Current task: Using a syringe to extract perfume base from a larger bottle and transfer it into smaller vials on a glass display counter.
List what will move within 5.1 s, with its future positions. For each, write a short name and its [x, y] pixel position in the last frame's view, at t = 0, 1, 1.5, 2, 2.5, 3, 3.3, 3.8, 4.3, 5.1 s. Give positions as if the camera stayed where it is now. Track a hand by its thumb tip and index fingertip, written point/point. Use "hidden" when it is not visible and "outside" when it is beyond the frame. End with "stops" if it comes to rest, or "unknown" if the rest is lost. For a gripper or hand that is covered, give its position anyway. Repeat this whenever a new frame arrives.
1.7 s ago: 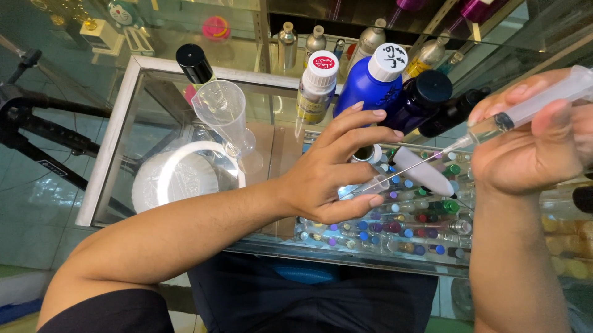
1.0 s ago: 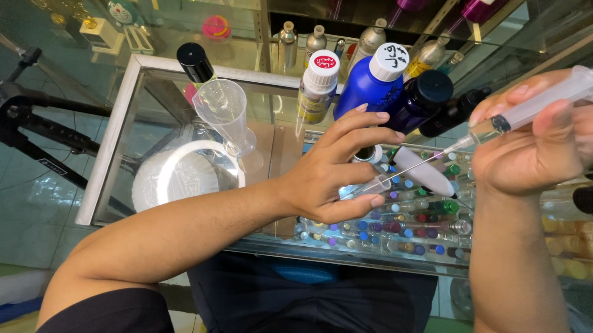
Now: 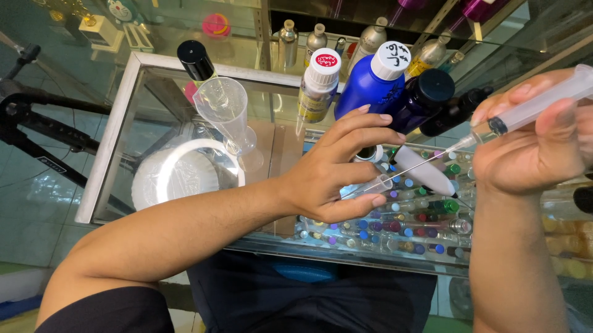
clear plastic syringe with needle: [528, 110] [527, 110] [526, 110] [526, 110] [528, 109] [527, 110] [528, 112] [533, 115] [571, 135] [417, 160]
small clear measuring cylinder: [366, 189] [367, 189] [367, 189] [367, 190] [368, 189] [368, 190] [368, 190] [368, 191] [369, 199] [362, 204]
left hand: [384, 198]/[370, 188] [384, 199]/[371, 189] [384, 199]/[371, 189] [385, 199]/[371, 189] [385, 199]/[372, 189] [384, 199]/[372, 189] [385, 201]/[371, 189] [386, 203]/[372, 191] [388, 217]/[387, 199] [382, 216]/[378, 193]
right hand: [560, 103]/[528, 102] [563, 102]/[531, 99] [563, 103]/[530, 99] [563, 100]/[533, 98] [565, 101]/[532, 98] [565, 100]/[536, 98] [567, 101]/[534, 98] [569, 108]/[539, 103] outside/[580, 132] [417, 168]/[412, 142]

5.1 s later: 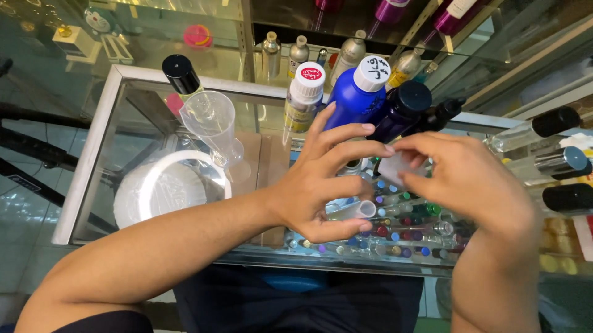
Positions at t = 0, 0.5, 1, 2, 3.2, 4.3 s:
clear plastic syringe with needle: [400, 166] [420, 153] [408, 160] [411, 162] [417, 169] [410, 161]
left hand: [370, 224]/[365, 201] [372, 221]/[359, 204] [373, 225]/[362, 206] [372, 223]/[363, 205] [372, 216]/[360, 198] [364, 229]/[368, 214]
right hand: [401, 174]/[395, 149] [425, 162]/[416, 140] [412, 166]/[405, 151] [418, 167]/[413, 150] stops

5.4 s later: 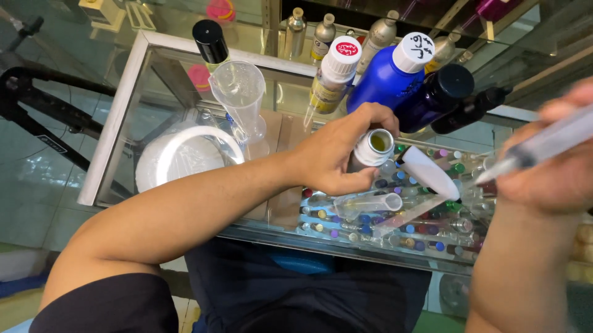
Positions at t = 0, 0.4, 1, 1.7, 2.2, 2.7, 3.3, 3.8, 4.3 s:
clear plastic syringe with needle: [551, 141] [547, 133] [541, 120] [502, 131] [500, 131] [501, 131] [499, 131] [499, 131] [510, 118]
open silver aluminium bottle: [369, 153] [369, 151] [374, 157] stops
left hand: [373, 172]/[392, 132] [376, 172]/[386, 134] [389, 179]/[394, 144] [395, 186]/[402, 143] [395, 185]/[403, 145] [396, 187]/[403, 147] [396, 188]/[402, 147] [396, 187]/[402, 147] [394, 181]/[398, 143]

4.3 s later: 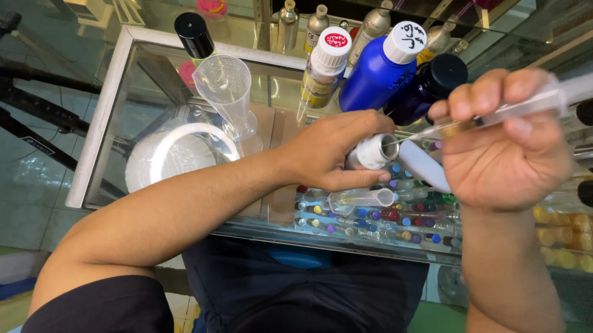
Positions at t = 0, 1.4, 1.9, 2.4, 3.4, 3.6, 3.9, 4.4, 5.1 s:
clear plastic syringe with needle: [505, 112] [552, 78] [558, 109] [552, 113] [531, 81] [522, 93] stops
small clear measuring cylinder: [364, 198] [364, 198] [364, 198] [366, 196] [361, 168] [363, 172] [362, 168] stops
open silver aluminium bottle: [368, 154] [360, 136] [361, 139] [371, 138] stops
left hand: [388, 178]/[391, 139] [372, 154]/[384, 109] [363, 190]/[386, 120] [390, 216]/[380, 185] [383, 180]/[359, 167] stops
right hand: [520, 126]/[510, 102] [592, 81]/outside outside/[582, 78] outside/[580, 84] [573, 66]/[556, 53] [563, 79]/[531, 71] [550, 78]/[534, 74] [550, 78]/[538, 72] [555, 78]/[547, 69]

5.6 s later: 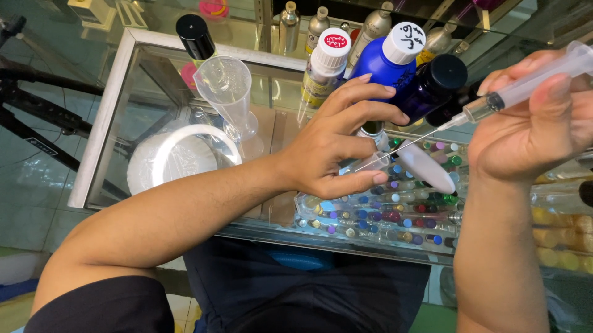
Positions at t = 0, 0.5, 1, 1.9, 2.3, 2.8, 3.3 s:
clear plastic syringe with needle: [519, 91] [519, 91] [519, 91] [521, 91] [522, 92] [534, 85] outside
left hand: [385, 177]/[364, 168] [385, 177]/[365, 169] [386, 177]/[367, 170] [386, 177]/[367, 170] [386, 178]/[367, 170] [387, 179]/[364, 171] [392, 198]/[371, 174]
right hand: [554, 75]/[542, 70] [553, 76]/[542, 71] [554, 76]/[548, 65] [559, 75]/[562, 60] [558, 77]/[567, 59] [566, 78]/[554, 58] outside/[585, 77]

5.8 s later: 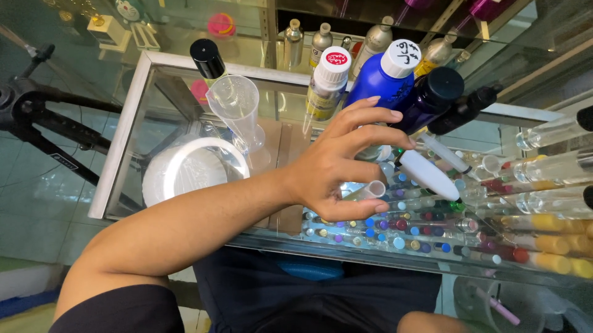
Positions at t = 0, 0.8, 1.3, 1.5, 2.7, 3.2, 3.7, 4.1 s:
small clear measuring cylinder: [363, 193] [375, 197] [386, 194] [385, 196] [393, 189] [392, 187] [405, 180] [404, 173]
clear conical measuring cup: [238, 110] [238, 110] [238, 110] [238, 110] [327, 170] [335, 175] [344, 178] [346, 176]
left hand: [387, 204]/[375, 191] [376, 243]/[400, 173] [366, 222]/[363, 169] [277, 142]/[239, 114] [335, 199]/[319, 163] [336, 201]/[326, 169] [335, 200]/[330, 167] [337, 201]/[332, 164]
right hand: [484, 306]/[485, 331] [364, 200]/[368, 193] [365, 201]/[376, 189] [366, 203]/[373, 192] [376, 192]/[400, 185] [378, 190]/[403, 183] [396, 184]/[408, 171] [413, 169]/[417, 171]

